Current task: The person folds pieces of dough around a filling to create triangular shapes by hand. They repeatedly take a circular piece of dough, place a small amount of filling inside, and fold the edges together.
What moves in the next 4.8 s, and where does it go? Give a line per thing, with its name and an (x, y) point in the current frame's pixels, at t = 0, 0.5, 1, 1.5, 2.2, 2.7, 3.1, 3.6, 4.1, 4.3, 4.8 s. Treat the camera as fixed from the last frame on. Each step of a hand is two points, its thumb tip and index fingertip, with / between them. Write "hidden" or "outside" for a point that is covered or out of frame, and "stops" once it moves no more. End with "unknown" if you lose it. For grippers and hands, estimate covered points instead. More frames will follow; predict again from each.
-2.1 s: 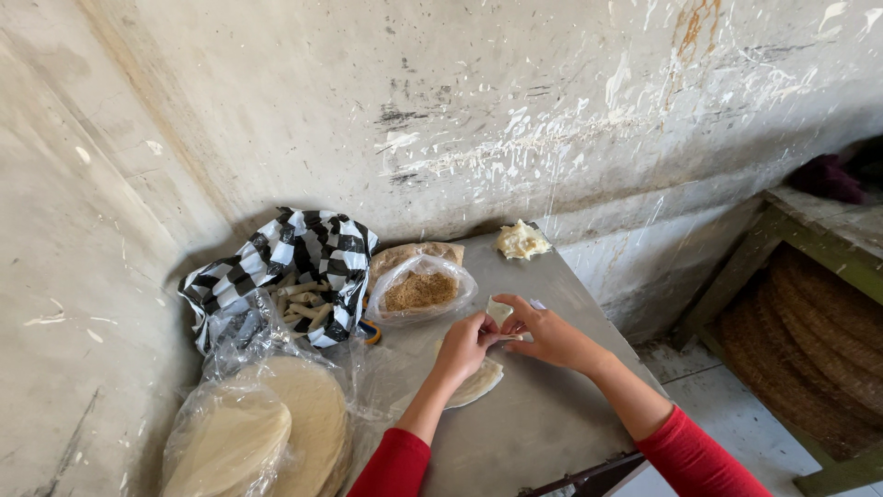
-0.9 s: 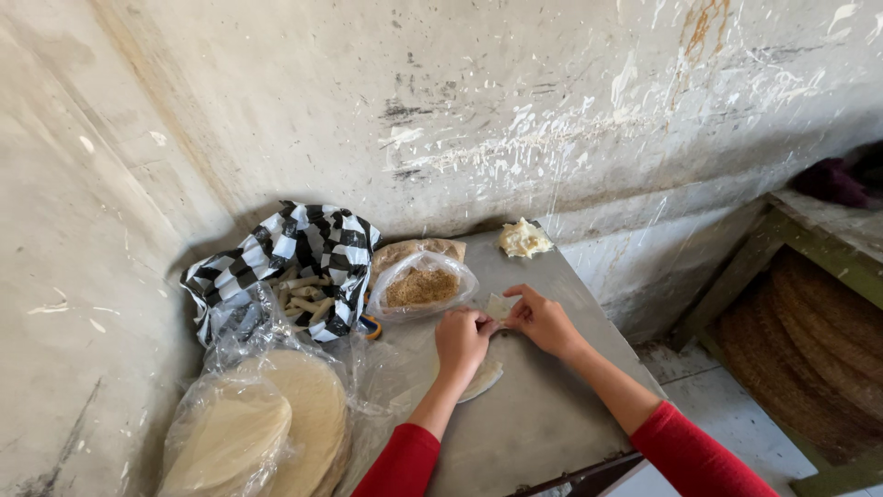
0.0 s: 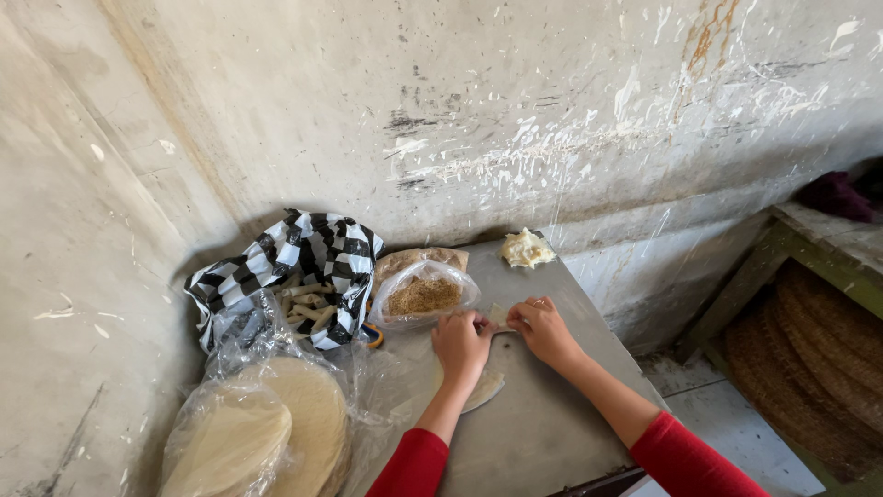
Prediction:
dough wrapper rolled around filling: (499, 324) (498, 324) (488, 304) (492, 307) hidden hidden hidden hidden hidden hidden hidden
triangular dough wrapper: (484, 387) (484, 387) (484, 387) (484, 387) (484, 387) (449, 392) (442, 390) (444, 372) (490, 295) (505, 329) (505, 329)
left hand: (494, 325)/(483, 328) (482, 327)/(491, 313) (530, 340)/(530, 324) (617, 468)/(630, 457) (620, 475)/(638, 464) (621, 481)/(635, 474) (625, 474)/(652, 475) (631, 470)/(646, 471) (461, 296)/(468, 305) (485, 318)/(461, 310) (536, 370)/(526, 349)
right hand: (513, 322)/(513, 318) (530, 339)/(507, 318) (507, 309)/(487, 281) (504, 304)/(500, 290) (362, 280)/(358, 253) (458, 403)/(438, 385) (451, 400)/(428, 376) (457, 378)/(446, 349) (515, 296)/(498, 275) (507, 324)/(493, 294) (575, 274)/(540, 248)

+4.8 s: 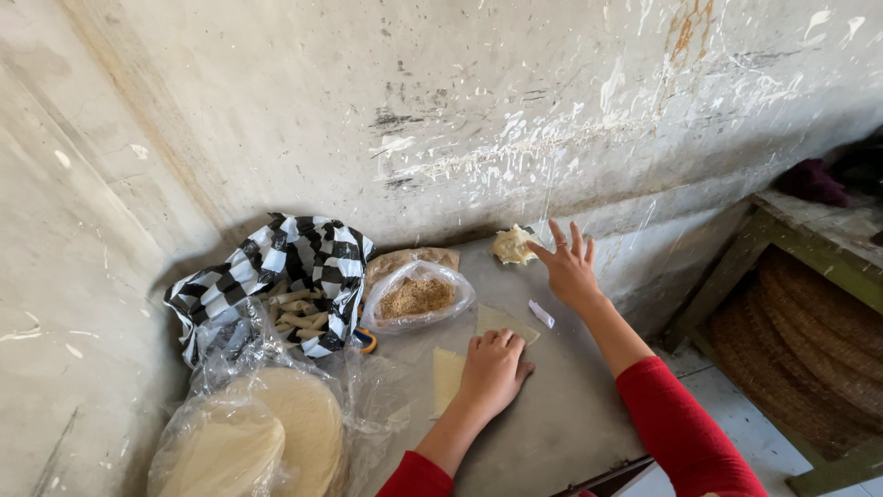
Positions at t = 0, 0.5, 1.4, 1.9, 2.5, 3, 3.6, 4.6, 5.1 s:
left hand: (531, 366)/(520, 346) (527, 363)/(517, 346) (479, 354)/(470, 337) (482, 344)/(467, 316) (482, 347)/(471, 321) (485, 344)/(471, 322) (486, 343)/(465, 314) stops
right hand: (566, 268)/(529, 243) (560, 276)/(519, 252) (549, 253)/(516, 238) (547, 259)/(522, 250) (547, 262)/(516, 238) (542, 262)/(516, 250) (542, 264)/(511, 240) (547, 267)/(516, 247) (537, 294)/(506, 297)

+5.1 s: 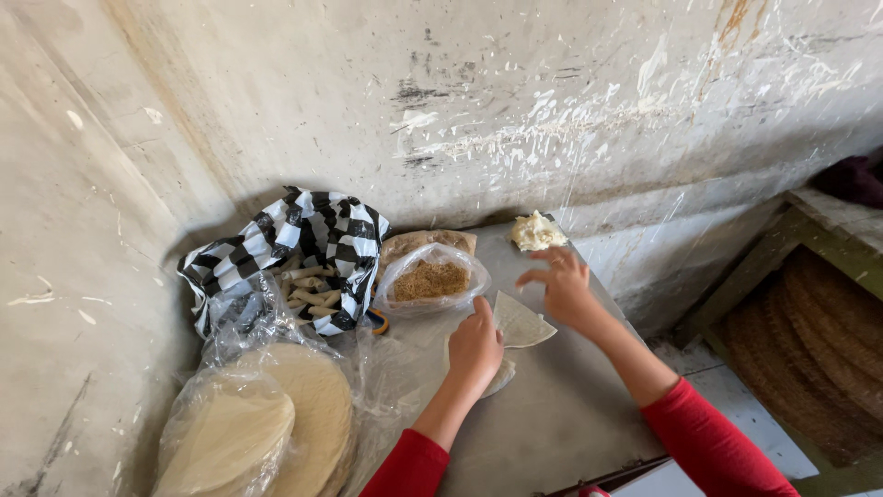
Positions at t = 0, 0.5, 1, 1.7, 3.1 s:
left hand: (498, 330)/(479, 304) (499, 333)/(478, 299) (498, 333)/(479, 303) (497, 332)/(481, 306) (503, 337)/(500, 325)
right hand: (556, 285)/(523, 287) (545, 305)/(508, 298) (545, 307)/(494, 299) (560, 308)/(562, 268) (454, 288)/(451, 257)

